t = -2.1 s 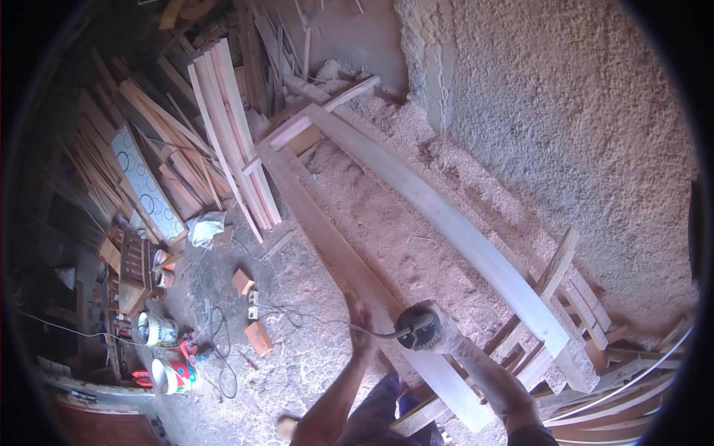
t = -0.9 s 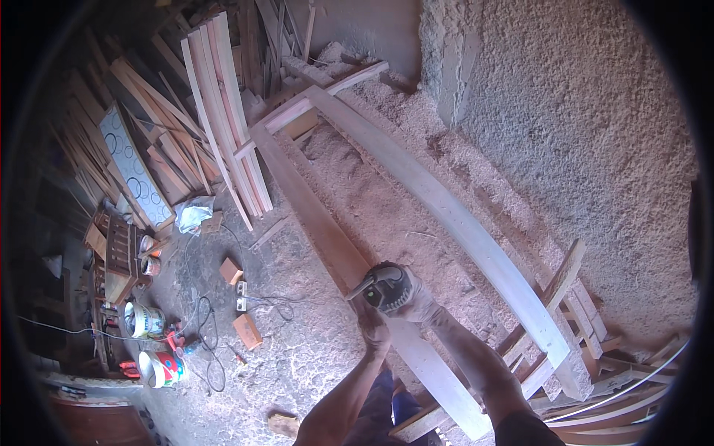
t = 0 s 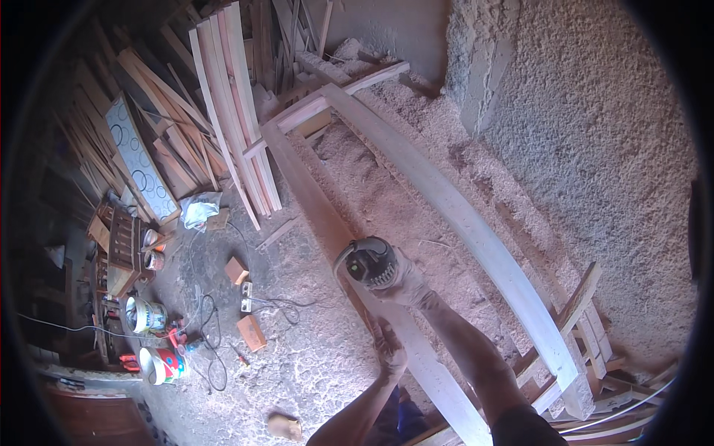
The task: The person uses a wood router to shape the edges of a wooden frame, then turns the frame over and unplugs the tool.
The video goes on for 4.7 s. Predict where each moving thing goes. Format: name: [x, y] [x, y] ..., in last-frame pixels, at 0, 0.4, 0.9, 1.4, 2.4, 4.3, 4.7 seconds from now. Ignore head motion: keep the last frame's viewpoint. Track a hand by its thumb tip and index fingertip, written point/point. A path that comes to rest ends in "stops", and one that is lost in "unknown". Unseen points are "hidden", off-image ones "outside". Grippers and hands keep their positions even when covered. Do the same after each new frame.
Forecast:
corded handheld wood router: [373, 265] [361, 243] [334, 201] [362, 249] [353, 238] [489, 417] [491, 423]
left hand: [387, 326]/[369, 308] [390, 327]/[369, 311] [393, 329]/[368, 314] [380, 290]/[357, 252] [374, 281]/[367, 257] [477, 420]/[473, 404] [487, 428]/[479, 413]
right hand: [367, 292]/[372, 252] [358, 275]/[363, 232] [333, 235]/[340, 202] [358, 282]/[362, 239] [363, 284]/[355, 246] [474, 439]/[479, 405] [483, 445]/[478, 414]

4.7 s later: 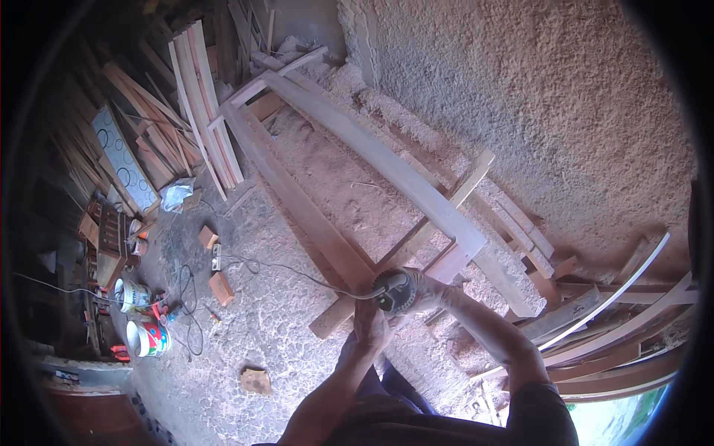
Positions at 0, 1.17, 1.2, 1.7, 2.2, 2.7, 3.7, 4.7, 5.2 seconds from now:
corded handheld wood router: [395, 292] [393, 284] [392, 283] [369, 254] [350, 235] [333, 212] [368, 265] [348, 249] [386, 277]
left hand: [400, 308]/[386, 288] [344, 256]/[332, 245] [343, 257]/[333, 246] [333, 258]/[328, 245] [329, 255]/[314, 244] [333, 261]/[319, 251] [371, 289]/[352, 261] [306, 231]/[304, 224] [303, 230]/[299, 222]
right hand: [394, 321]/[377, 280] [377, 303]/[378, 273] [375, 302]/[376, 270] [353, 274]/[352, 244] [336, 256]/[336, 226] [320, 237]/[320, 208] [362, 292]/[350, 253] [338, 271]/[334, 232] [365, 297]/[367, 266]

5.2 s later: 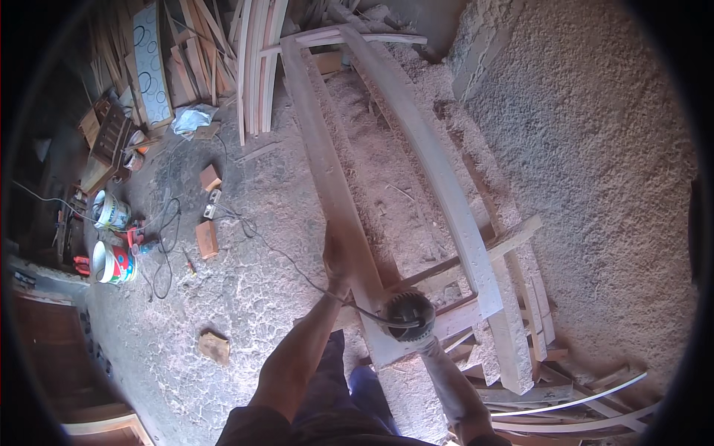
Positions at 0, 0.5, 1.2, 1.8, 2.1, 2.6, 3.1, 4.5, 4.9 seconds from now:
corded handheld wood router: [409, 317] [377, 236] [332, 117] [372, 234] [370, 295] [349, 295] [330, 305] [244, 356] [243, 357]
long rectangular wooden frame: [430, 153] [430, 153] [430, 153] [430, 153] [430, 153] [430, 153] [430, 153] [431, 174] [413, 162]
left hand: [340, 236]/[335, 223] [343, 246]/[336, 226] [342, 254]/[333, 240] [371, 222]/[356, 192] [359, 282]/[350, 259] [358, 271]/[352, 257] [344, 285]/[349, 270] [315, 141]/[342, 140] [361, 77]/[366, 56]
right hand: [380, 330]/[393, 298] [354, 257]/[366, 220] [319, 151]/[334, 124] [356, 283]/[385, 243] [356, 332]/[375, 307] [324, 328]/[342, 309] [280, 324]/[317, 303] [211, 330]/[236, 336] [213, 324]/[236, 334]

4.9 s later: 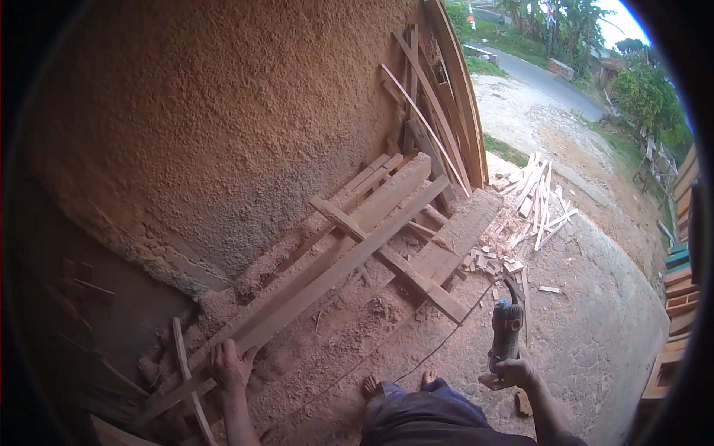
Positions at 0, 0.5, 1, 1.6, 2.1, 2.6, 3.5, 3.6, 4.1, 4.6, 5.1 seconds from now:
corded handheld wood router: [507, 333] [480, 358] [464, 369] [420, 330] [388, 329] [343, 348] [282, 390] [283, 392] [270, 398] [227, 420] [185, 434]
long rectangular wooden frame: [301, 307] [335, 328] [360, 348] [295, 387] [295, 387] [295, 387] [295, 387] [294, 392] [308, 388] [283, 396] [283, 396]
narrow pale wooden support batten: [187, 380] [187, 380] [187, 380] [187, 380] [187, 380] [186, 398] [143, 410] stops
left hand: [257, 346]/[233, 347] [225, 281]/[220, 294] [259, 296]/[257, 308] [340, 358]/[324, 338] [325, 394]/[327, 391] outside [199, 432]/[198, 436] [205, 426]/[204, 428] [224, 424]/[227, 426] [222, 433]/[217, 416] [186, 436]/[165, 420]
right hand: [499, 367]/[496, 353] [464, 393]/[469, 371] [442, 403]/[452, 381] [414, 350]/[416, 353] [400, 330]/[408, 349] [348, 341]/[351, 362] [300, 417]/[287, 396] [296, 417]/[290, 395] [280, 424]/[279, 399] [248, 437]/[224, 408] outside/[187, 419]

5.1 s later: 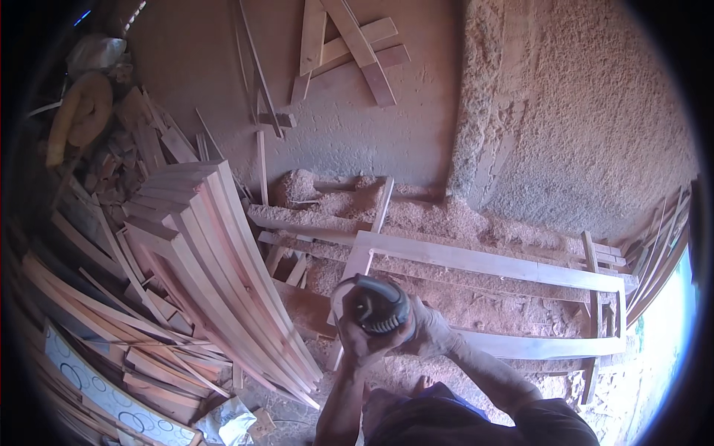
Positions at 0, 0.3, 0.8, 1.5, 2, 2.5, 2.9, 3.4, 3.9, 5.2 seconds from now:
corded handheld wood router: [382, 310] [391, 273] [390, 243] [388, 246] [384, 254] [379, 252] [372, 279] [356, 310] [361, 304] [375, 241]
left hand: [411, 323]/[380, 278] [377, 291]/[374, 241] [366, 224]/[375, 218] [346, 267]/[354, 263] [374, 274]/[382, 249] [372, 272]/[378, 246] [364, 292]/[373, 274] [351, 328]/[354, 303] [361, 330]/[357, 302] [356, 336]/[344, 294]
right hand: [391, 351]/[394, 295] [368, 316]/[384, 267] [377, 275]/[397, 239] [375, 263]/[389, 237] [367, 262]/[379, 237] [360, 263]/[377, 237] [356, 287]/[371, 261] [339, 321]/[355, 294] [349, 311]/[364, 290] [370, 256]/[377, 241]

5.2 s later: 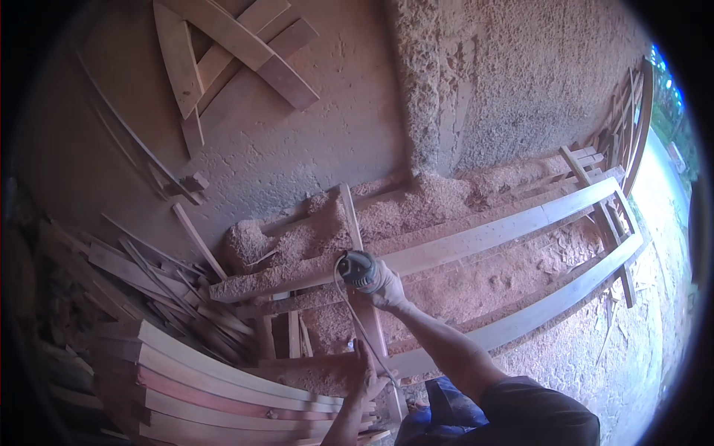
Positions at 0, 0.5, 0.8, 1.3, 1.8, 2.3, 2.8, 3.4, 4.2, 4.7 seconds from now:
corded handheld wood router: [360, 271] [374, 268] [370, 281] [391, 340] [388, 346] [374, 347] [394, 347] [468, 329] [494, 315] [454, 328]
left hand: [394, 374]/[358, 341] [396, 374]/[360, 343] [372, 354]/[355, 322] [386, 354]/[365, 326] [401, 355]/[370, 341] [406, 349]/[369, 356] [417, 349]/[386, 357] [483, 332]/[450, 340] [444, 356]/[424, 366] [445, 355]/[430, 361]
right hand: [364, 289]/[364, 270] [365, 286]/[374, 263] [358, 297]/[363, 274] [381, 362]/[378, 330] [393, 374]/[365, 344] [400, 370]/[353, 354] [417, 365]/[376, 352] [490, 343]/[456, 332] [506, 335]/[475, 323] [457, 344]/[438, 337]

